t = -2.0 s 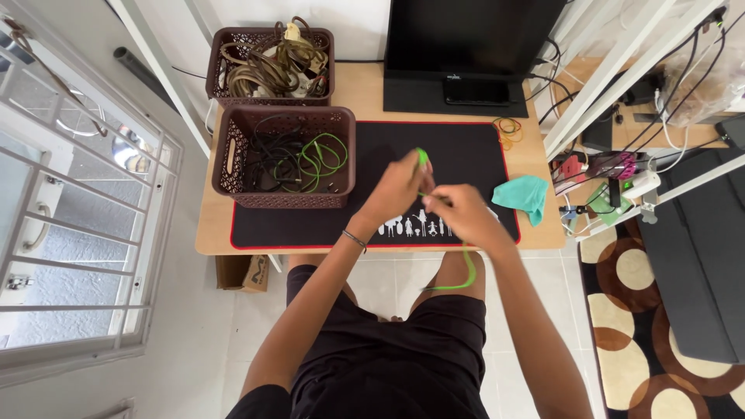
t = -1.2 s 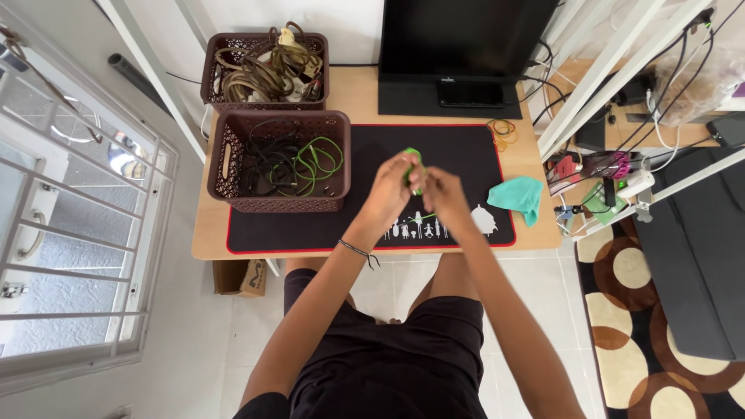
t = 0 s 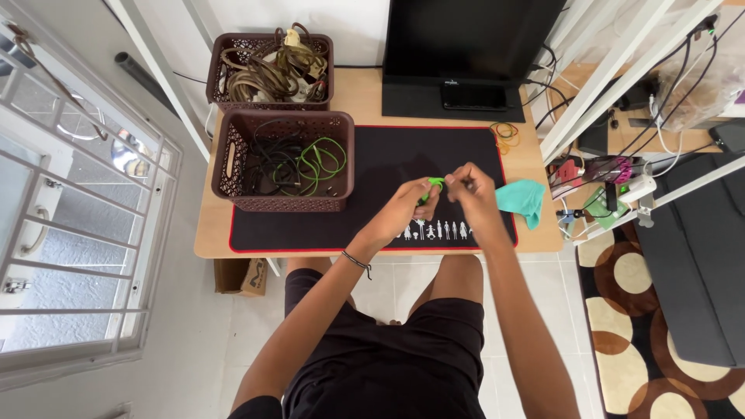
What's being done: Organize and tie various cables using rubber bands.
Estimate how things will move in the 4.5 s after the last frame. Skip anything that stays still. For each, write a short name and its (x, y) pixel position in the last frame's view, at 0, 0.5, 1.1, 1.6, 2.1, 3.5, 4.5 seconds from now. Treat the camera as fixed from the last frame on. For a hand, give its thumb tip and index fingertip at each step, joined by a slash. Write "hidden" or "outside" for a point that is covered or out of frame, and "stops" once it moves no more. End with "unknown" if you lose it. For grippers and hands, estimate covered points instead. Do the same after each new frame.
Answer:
green USB cable: (432, 185) (422, 182) (429, 183) (414, 177) (437, 192) (437, 195) (419, 177)
left hand: (431, 183)/(432, 201) (416, 169)/(412, 191) (419, 170)/(423, 174) (418, 179)/(423, 181) (439, 203)/(441, 201) (436, 191)/(428, 209) (409, 176)/(400, 195)
right hand: (447, 177)/(453, 184) (429, 187)/(415, 183) (435, 181)/(429, 179) (430, 189)/(426, 161) (447, 169)/(423, 172) (442, 168)/(449, 191) (503, 127)/(504, 127)

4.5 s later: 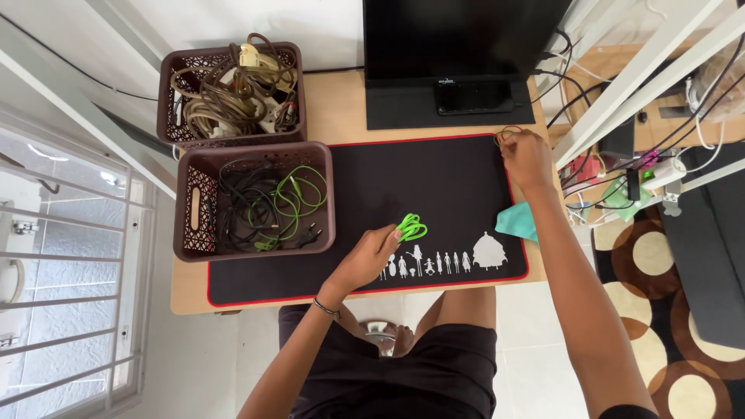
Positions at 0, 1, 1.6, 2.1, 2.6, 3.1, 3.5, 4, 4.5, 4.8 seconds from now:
green USB cable: (410, 228) (414, 257) (408, 253) (410, 250) (444, 288) (437, 288) (406, 251) (409, 240) (442, 258) (424, 257)
yellow rubber band: (502, 139) hidden (406, 272) (424, 268) (461, 284) (430, 274) (407, 266) (418, 252) (414, 254) (412, 256)
left hand: (398, 229)/(391, 248) (402, 261)/(389, 270) (396, 262)/(390, 269) (397, 259)/(407, 256) (431, 296)/(428, 285) (426, 302)/(428, 277) (394, 262)/(400, 259) (402, 251)/(405, 247) (425, 271)/(425, 261) (417, 270)/(418, 254)
right hand: (503, 146)/(505, 146) (450, 250)/(439, 229) (409, 281)/(411, 279) (458, 282)/(434, 276) (478, 260)/(446, 247) (421, 291)/(436, 274) (431, 290)/(424, 295) (455, 239)/(434, 231) (433, 248)/(433, 240) (415, 258)/(423, 247)

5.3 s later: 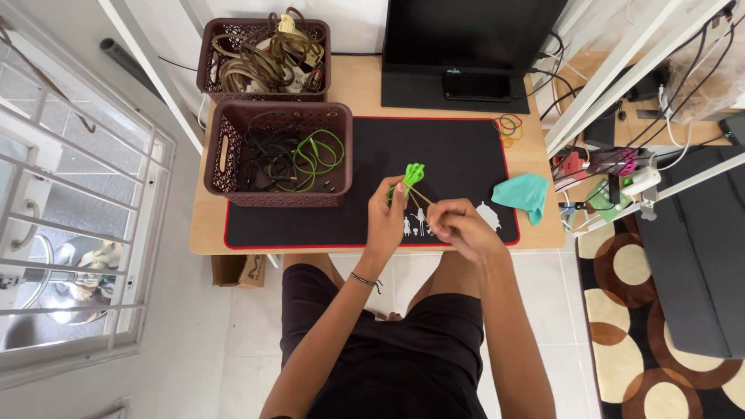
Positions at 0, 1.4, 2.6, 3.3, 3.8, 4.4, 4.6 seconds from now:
green USB cable: (411, 178) (441, 199) (440, 185) (439, 198) (441, 223) (420, 187) (430, 182)
yellow rubber band: (420, 199) hidden (442, 209) hidden hidden (421, 188) (431, 182)
left hand: (403, 184)/(411, 182) (432, 209)/(431, 204) (434, 199)/(438, 182) (417, 214)/(435, 191) (421, 227)/(428, 218) (416, 193)/(415, 174) (415, 197)/(415, 171)
right hand: (437, 222)/(433, 227) (437, 195)/(451, 192) (465, 194)/(454, 193) (446, 190)/(436, 195) (427, 206)/(422, 212) (434, 196)/(435, 183) (442, 184)/(440, 183)

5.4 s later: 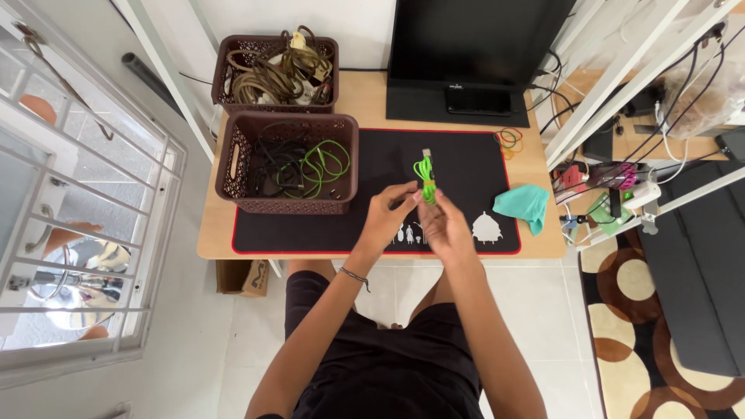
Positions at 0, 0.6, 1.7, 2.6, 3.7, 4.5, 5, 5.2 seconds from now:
green USB cable: (426, 179) (418, 198) (424, 205) (325, 89) (306, 89) stops
green USB cable: (322, 165) (322, 165) (322, 165) (322, 165) (322, 158) (247, 102) (365, 141) (454, 170)
yellow rubber band: (428, 183) hidden (422, 203) hidden hidden hidden hidden hidden
left hand: (418, 194)/(416, 179) (424, 200)/(425, 184) (419, 202)/(430, 187) (324, 111)/(321, 104) (314, 174)/(300, 172) outside unknown
right hand: (437, 189)/(430, 188) (444, 186)/(440, 185) (433, 193)/(424, 189) (445, 203)/(453, 194) (445, 208)/(449, 202) (449, 211)/(450, 204) (430, 221)/(433, 180) (400, 235)/(396, 186)

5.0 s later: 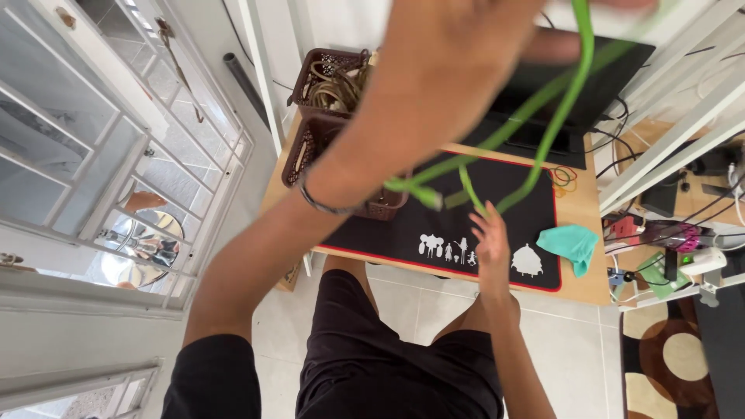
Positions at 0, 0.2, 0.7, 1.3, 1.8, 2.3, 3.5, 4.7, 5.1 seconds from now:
green USB cable: (472, 147) (557, 179) (498, 191) (525, 231) (551, 269) (523, 252) (517, 212) (542, 203) (496, 168)
right hand: (483, 241)/(490, 203) (457, 246)/(457, 201) (602, 241)/(589, 244) (708, 233)/(646, 245) (533, 199)/(506, 212) (505, 218)/(524, 179) (508, 107)/(506, 134) (505, 106)/(522, 133) (499, 118)/(499, 153)

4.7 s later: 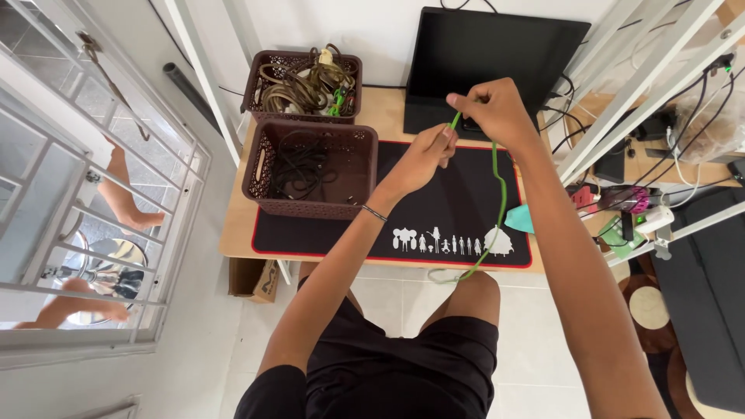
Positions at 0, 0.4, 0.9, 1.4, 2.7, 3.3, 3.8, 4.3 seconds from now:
green USB cable: (499, 186) (451, 157) (490, 38) (473, 33) (446, 124) (485, 148) (459, 169) (447, 165)
left hand: (451, 127)/(449, 147) (419, 37)/(439, 49) outside/(402, 15) outside/(409, 15) (447, 91)/(462, 88) (459, 143)/(459, 166) (459, 148)/(470, 163) (445, 164)/(458, 162)
right hand: (453, 95)/(472, 120) (448, 108)/(453, 142) (495, 53)/(508, 74) (508, 51)/(523, 55) (452, 138)/(451, 163) (464, 155)/(467, 151) (454, 138)/(461, 151) (446, 191)/(448, 197)

